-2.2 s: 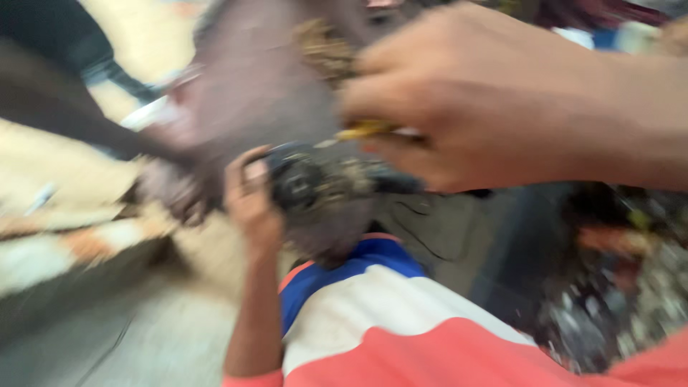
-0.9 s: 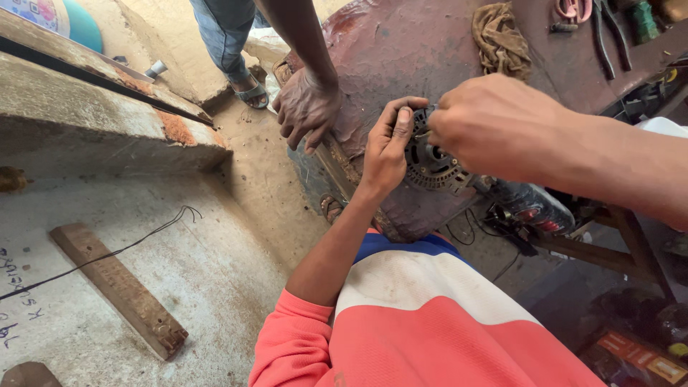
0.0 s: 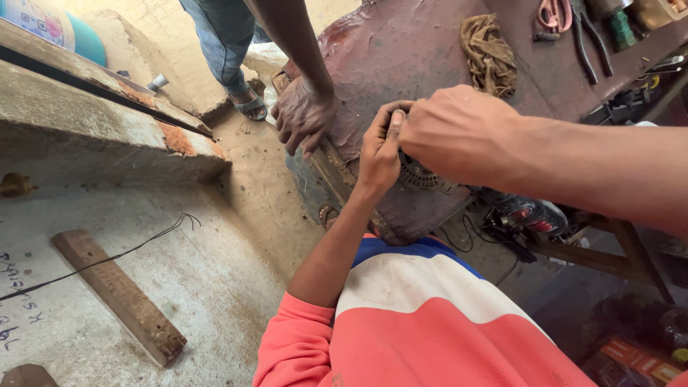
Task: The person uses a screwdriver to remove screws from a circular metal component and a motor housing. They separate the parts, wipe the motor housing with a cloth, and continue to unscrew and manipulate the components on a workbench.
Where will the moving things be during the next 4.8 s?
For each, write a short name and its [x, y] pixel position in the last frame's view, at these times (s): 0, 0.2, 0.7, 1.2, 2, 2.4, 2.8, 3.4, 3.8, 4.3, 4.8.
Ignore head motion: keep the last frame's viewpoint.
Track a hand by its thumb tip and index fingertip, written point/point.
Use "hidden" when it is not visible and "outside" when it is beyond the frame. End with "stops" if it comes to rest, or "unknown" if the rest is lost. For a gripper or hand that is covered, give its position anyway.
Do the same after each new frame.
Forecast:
round black fan motor on a pole: [424, 172] [423, 171] [423, 172] [426, 172] [428, 175] [426, 174] [425, 162] [430, 152] stops
left hand: [398, 113]/[412, 105] [396, 113]/[410, 103] [398, 112]/[412, 103] [396, 117]/[407, 106] [400, 127]/[406, 118] [394, 123]/[405, 109] [394, 117]/[405, 106] [397, 116]/[409, 108] [397, 117]/[410, 108] [396, 118]/[408, 108] [414, 127]/[417, 107]
right hand: [439, 141]/[444, 134] [427, 142]/[431, 133] [440, 144]/[449, 141] [434, 149]/[436, 141] [422, 152]/[419, 147] [421, 147]/[414, 139] [446, 135]/[431, 129] [474, 129]/[484, 124] [482, 131]/[491, 128] [484, 137]/[487, 130] [475, 133]/[491, 132]

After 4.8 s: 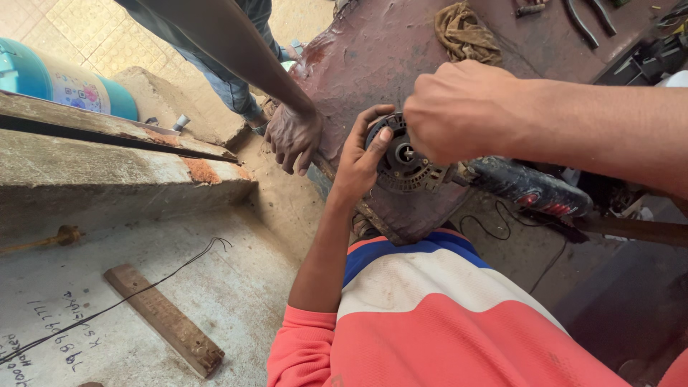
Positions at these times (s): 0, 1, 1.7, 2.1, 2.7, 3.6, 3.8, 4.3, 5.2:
yellow-handled screwdriver: hidden hidden hidden [445, 149] [432, 161] [409, 153] [417, 179] [413, 200] [400, 183]
round black fan motor on a pole: [407, 155] [408, 150] [406, 152] [408, 150] [404, 151] [402, 157] [402, 150] [367, 119] [354, 145]
left hand: [387, 130]/[389, 110] [384, 133]/[386, 106] [384, 131]/[387, 102] [385, 128]/[389, 103] [381, 128]/[385, 105] [366, 123]/[376, 113] [370, 133]/[362, 114] [362, 140]/[341, 111] [348, 163]/[333, 137]
right hand: [441, 129]/[458, 126] [453, 127]/[453, 125] [451, 130]/[448, 130] [453, 154]/[453, 150] [454, 165]/[477, 161] [418, 163]/[413, 150] [436, 190]/[428, 175] [413, 213]/[406, 196] [397, 198]/[407, 181]

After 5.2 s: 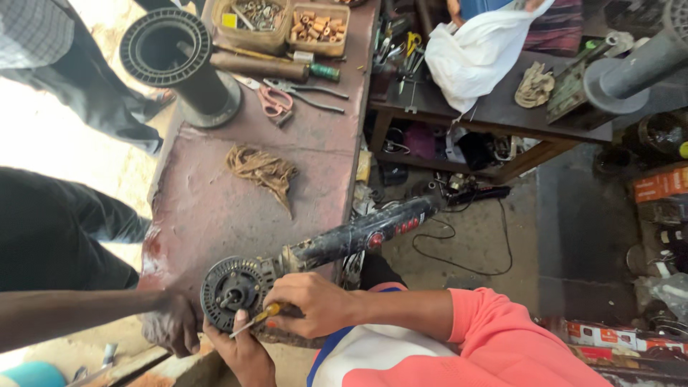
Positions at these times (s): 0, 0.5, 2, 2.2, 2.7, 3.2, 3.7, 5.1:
yellow-handled screwdriver: [267, 313] [263, 321] [261, 342] stops
right hand: [273, 325]/[271, 306] [273, 326]/[269, 314] [275, 326]/[257, 319] [273, 326]/[258, 319] [268, 328]/[255, 322] [267, 327]/[253, 320] stops

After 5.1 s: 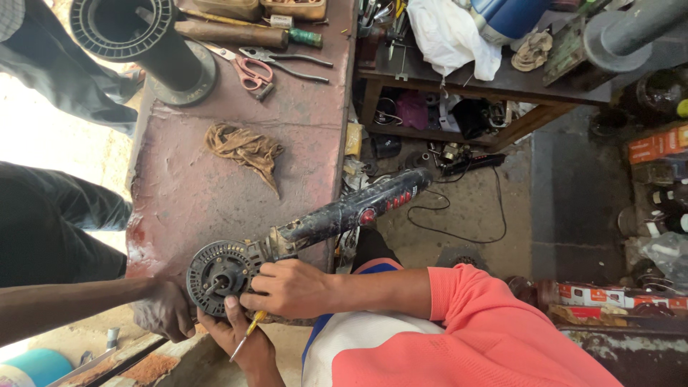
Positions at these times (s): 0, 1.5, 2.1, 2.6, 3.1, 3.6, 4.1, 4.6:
yellow-handled screwdriver: [255, 322] [259, 270] [231, 296] hidden hidden hidden hidden hidden
round black fan motor on a pole: [222, 278] [240, 258] [222, 269] [219, 265] [229, 252] [233, 241] [223, 241] [213, 252]
left hand: [229, 300]/[210, 292] [244, 291]/[219, 278] [233, 302]/[209, 283] [234, 300]/[209, 281] [247, 298]/[224, 279] [262, 279]/[256, 265] [254, 292]/[242, 283] [249, 297]/[233, 288]
right hand: [261, 307]/[246, 298] [276, 276]/[257, 259] [244, 296]/[223, 294] [236, 301]/[240, 293] [249, 306]/[249, 292] [224, 324]/[226, 312] [198, 341]/[209, 324] [196, 339]/[198, 329]

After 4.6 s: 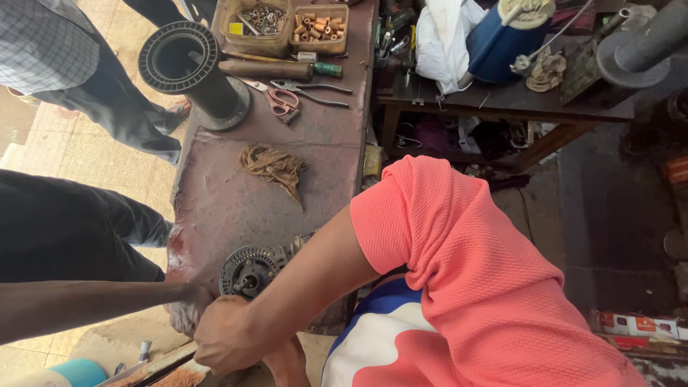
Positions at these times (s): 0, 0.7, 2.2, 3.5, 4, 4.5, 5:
yellow-handled screwdriver: hidden hidden hidden [446, 118] [450, 112] [507, 114] [536, 172]
round black fan motor on a pole: [251, 275] [245, 286] [248, 287] hidden hidden [256, 273] [256, 313]
white sack: [444, 43] [444, 43] [444, 43] [464, 71] [460, 88] [451, 74] [482, 125]
right hand: [235, 353]/[237, 344] [234, 365]/[239, 360] [232, 348]/[235, 340] [440, 115]/[446, 121] [447, 111]/[453, 119] [481, 125]/[492, 133] [493, 169]/[481, 171]

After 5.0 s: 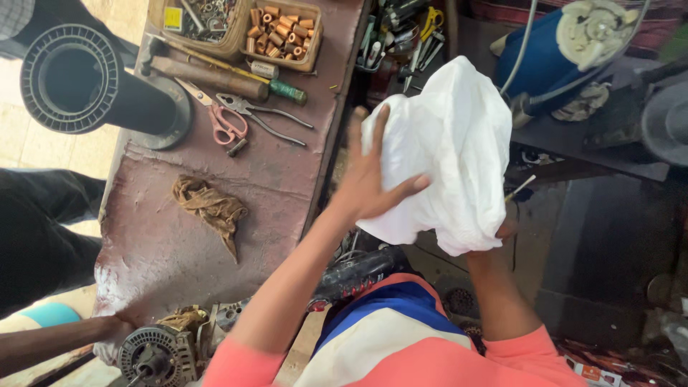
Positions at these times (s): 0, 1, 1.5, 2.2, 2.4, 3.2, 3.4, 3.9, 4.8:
yellow-handled screwdriver: [516, 191] [342, 272] [355, 238] [220, 354] [180, 380] outside outside outside hidden
round black fan motor on a pole: [154, 359] [154, 359] [154, 359] outside outside [181, 386] [179, 385] outside outside
white sack: [443, 159] [162, 257] [120, 268] hidden hidden hidden hidden hidden hidden
left hand: [418, 189]/[377, 121] [40, 314]/[34, 320] outside outside/[178, 386] outside outside/[168, 372] outside/[168, 370] outside/[165, 373] outside/[169, 371]
right hand: [467, 181]/[455, 179] [317, 277]/[320, 278] [329, 244]/[328, 247] [220, 370]/[209, 348] outside/[162, 374] outside outside outside outside

